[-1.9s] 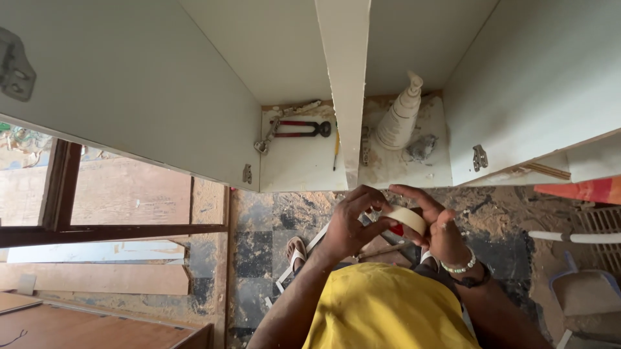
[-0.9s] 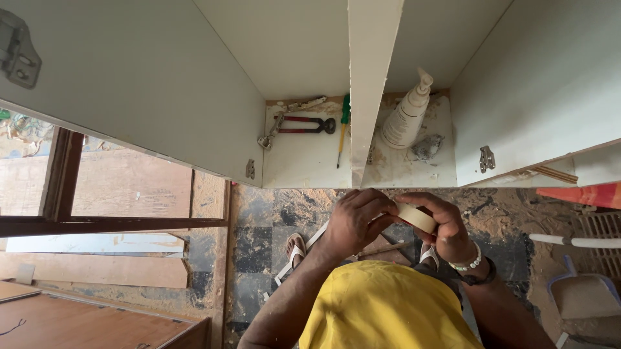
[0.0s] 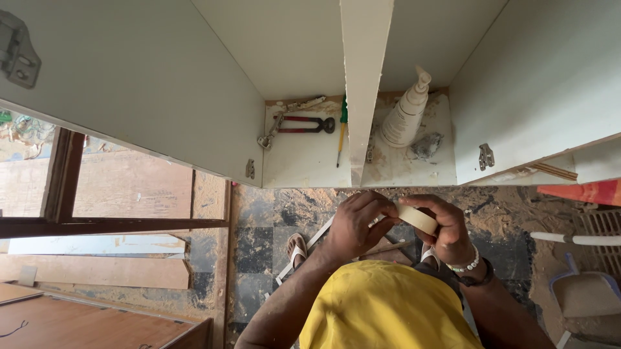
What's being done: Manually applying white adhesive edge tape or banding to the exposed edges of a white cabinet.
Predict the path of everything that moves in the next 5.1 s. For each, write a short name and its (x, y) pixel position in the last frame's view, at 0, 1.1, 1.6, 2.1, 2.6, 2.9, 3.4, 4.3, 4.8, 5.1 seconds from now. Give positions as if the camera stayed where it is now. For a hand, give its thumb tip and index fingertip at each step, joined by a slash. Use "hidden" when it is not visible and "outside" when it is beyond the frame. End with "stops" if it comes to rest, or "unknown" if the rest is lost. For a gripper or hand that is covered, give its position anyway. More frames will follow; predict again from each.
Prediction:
masking tape roll with red core: (416, 218) (416, 220) (425, 214) (422, 220) (425, 219) (422, 217) (425, 217) (429, 217) (425, 213) (424, 215)
left hand: (396, 221)/(391, 213) (397, 224)/(392, 216) (398, 223)/(393, 210) (407, 233)/(400, 215) (404, 225)/(401, 217) (406, 228)/(402, 222) (410, 227)/(400, 214) (406, 218)/(400, 211) stops
right hand: (455, 234)/(405, 200) (443, 242)/(407, 202) (493, 212)/(426, 197) (484, 223)/(421, 200) (455, 235)/(421, 201) (449, 248)/(425, 203) (455, 243)/(430, 200) (457, 246)/(433, 202) (453, 240)/(429, 197) (453, 243)/(429, 197)

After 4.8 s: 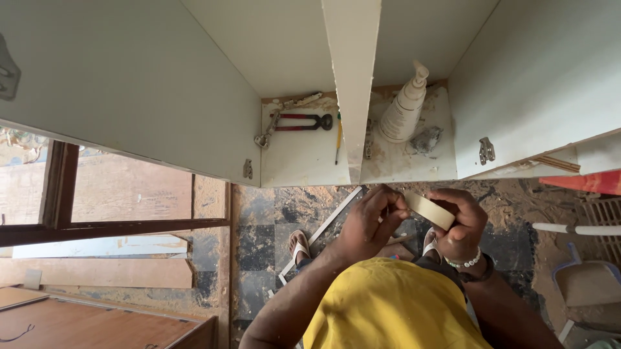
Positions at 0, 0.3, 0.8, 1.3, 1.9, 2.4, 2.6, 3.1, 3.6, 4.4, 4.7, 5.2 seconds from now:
masking tape roll with red core: (429, 209) (428, 211) (425, 216) (423, 215) (395, 213) (404, 209) (403, 211) (391, 209) stops
left hand: (406, 216)/(401, 209) (408, 216)/(403, 207) (402, 220)/(398, 213) (408, 221)/(403, 197) (391, 210)/(393, 195) (410, 247)/(393, 181) (407, 243)/(392, 183) (403, 236)/(384, 181) (402, 232)/(380, 182) (399, 228)/(380, 185) (399, 229)/(380, 185) (405, 229)/(377, 182)
right hand: (458, 237)/(433, 193) (458, 240)/(433, 193) (445, 244)/(424, 199) (453, 224)/(427, 194) (414, 212)/(411, 190) (434, 200)/(421, 186) (425, 214)/(422, 189) (410, 229)/(410, 209) (401, 227)/(416, 210) (402, 209)/(415, 203) (401, 210)/(414, 205) (401, 220)/(415, 201)

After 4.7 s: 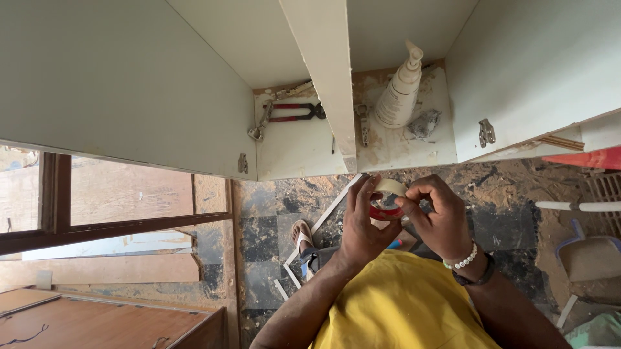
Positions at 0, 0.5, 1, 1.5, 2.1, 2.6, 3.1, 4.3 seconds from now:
masking tape roll with red core: (387, 199) (386, 198) (392, 210) (398, 218) (388, 222) (391, 225) (386, 232) (412, 201)
left hand: (398, 218)/(376, 175) (404, 218)/(373, 173) (401, 236)/(384, 178) (394, 246)/(401, 184) (358, 220)/(409, 216) (364, 246)/(407, 209) (355, 200)/(401, 227) (397, 227)/(391, 215)
right hand: (398, 199)/(412, 193) (399, 210)/(412, 190) (407, 216)/(407, 190) (408, 233)/(402, 194) (412, 227)/(400, 197) (419, 225)/(407, 198) (414, 246)/(406, 241) (409, 236)/(419, 228)

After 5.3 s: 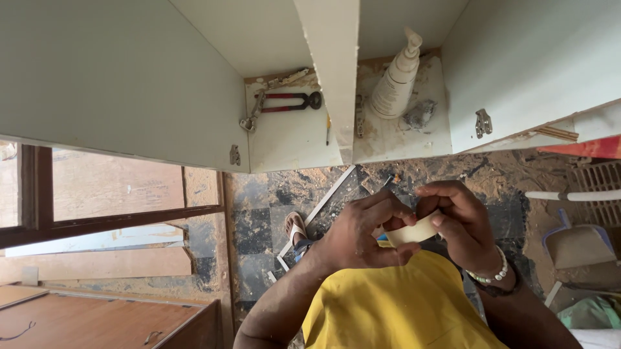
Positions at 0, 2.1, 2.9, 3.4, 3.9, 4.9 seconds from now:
masking tape roll with red core: (414, 231) hidden hidden (377, 216) (388, 209) (399, 208)
left hand: (414, 250)/(411, 219) (383, 201)/(384, 186) unknown

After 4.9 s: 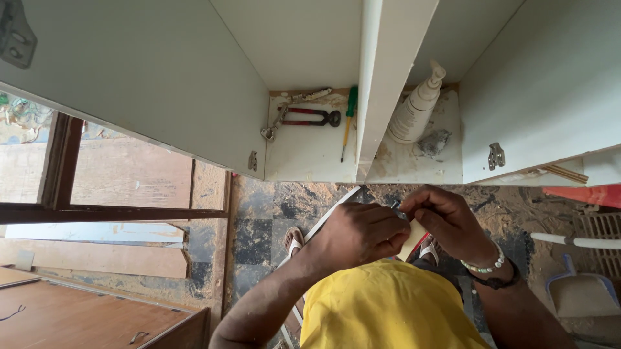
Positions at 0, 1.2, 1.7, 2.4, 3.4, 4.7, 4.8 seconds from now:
masking tape roll with red core: (414, 240) (409, 243) (412, 242) (406, 225) (423, 136) (414, 112) (412, 110)
left hand: (404, 236)/(401, 232) (401, 235)/(400, 225) (394, 229)/(392, 227) (399, 215)/(389, 204) (356, 145)/(347, 150) (385, 144)/(360, 128) (380, 142)/(357, 127)
right hand: (418, 212)/(406, 210) (408, 203)/(397, 206) (405, 199)/(397, 207) (423, 241)/(409, 194) (408, 163)/(399, 134) (393, 145)/(386, 133) (392, 143)/(384, 135)

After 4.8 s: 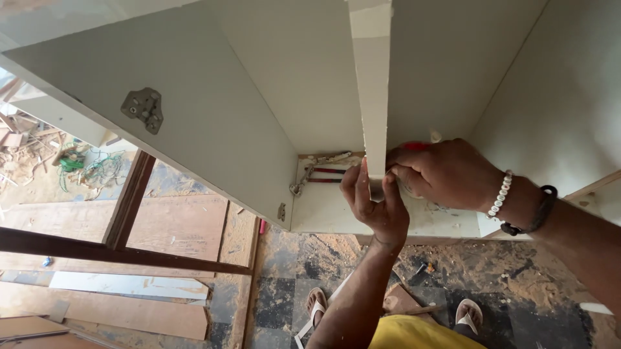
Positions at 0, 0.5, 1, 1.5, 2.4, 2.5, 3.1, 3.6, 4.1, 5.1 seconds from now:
masking tape roll with red core: (415, 147) (414, 192) (434, 236) (440, 247) (458, 277) (459, 282) (469, 306) (484, 305) (482, 315) (488, 318)
left hand: (387, 175)/(366, 162) (385, 168)/(369, 169) (389, 159)/(370, 165) (426, 245)/(413, 224) (436, 272)/(438, 259) (435, 274)/(438, 263) (437, 282)/(431, 274) (444, 290)/(443, 273) (446, 302)/(441, 288) (446, 305)/(434, 291)
right hand: (398, 175)/(392, 169) (406, 168)/(395, 175) (433, 244)/(426, 205) (464, 262)/(448, 226) (452, 270)/(447, 252) (451, 274)/(445, 257) (445, 279)/(447, 272) (458, 278)/(455, 272) (452, 284)/(450, 279) (463, 285)/(466, 280)

